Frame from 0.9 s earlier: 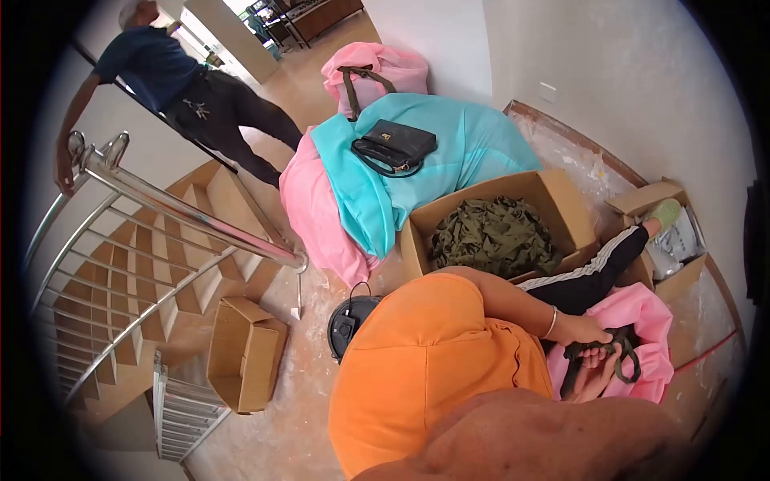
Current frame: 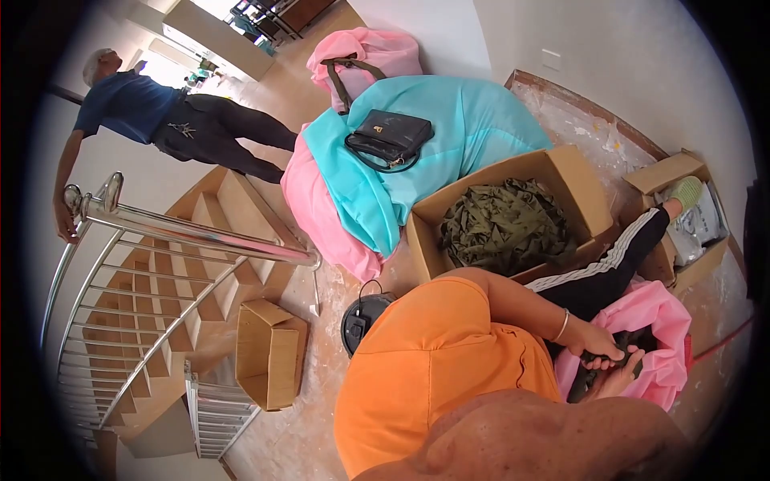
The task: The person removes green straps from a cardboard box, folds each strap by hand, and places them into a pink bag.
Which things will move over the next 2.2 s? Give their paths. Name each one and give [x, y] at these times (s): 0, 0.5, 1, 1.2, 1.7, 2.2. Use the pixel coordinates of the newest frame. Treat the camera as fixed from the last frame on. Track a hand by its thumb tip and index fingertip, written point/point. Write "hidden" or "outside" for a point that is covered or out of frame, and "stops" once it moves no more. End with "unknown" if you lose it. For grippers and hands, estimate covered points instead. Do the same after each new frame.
green fabric strap: [600, 361] [602, 373] [590, 378] [589, 378] [598, 380] [609, 376]
left hand: [618, 360]/[609, 364] [614, 374]/[609, 381] [601, 384]/[594, 389] [598, 383]/[587, 387] [601, 378]/[591, 386] [604, 356]/[600, 355]
right hand: [640, 354]/[632, 348] [636, 376]/[623, 359] [624, 363]/[602, 354] [621, 368]/[606, 353] [634, 378]/[634, 369] [652, 383]/[649, 382]

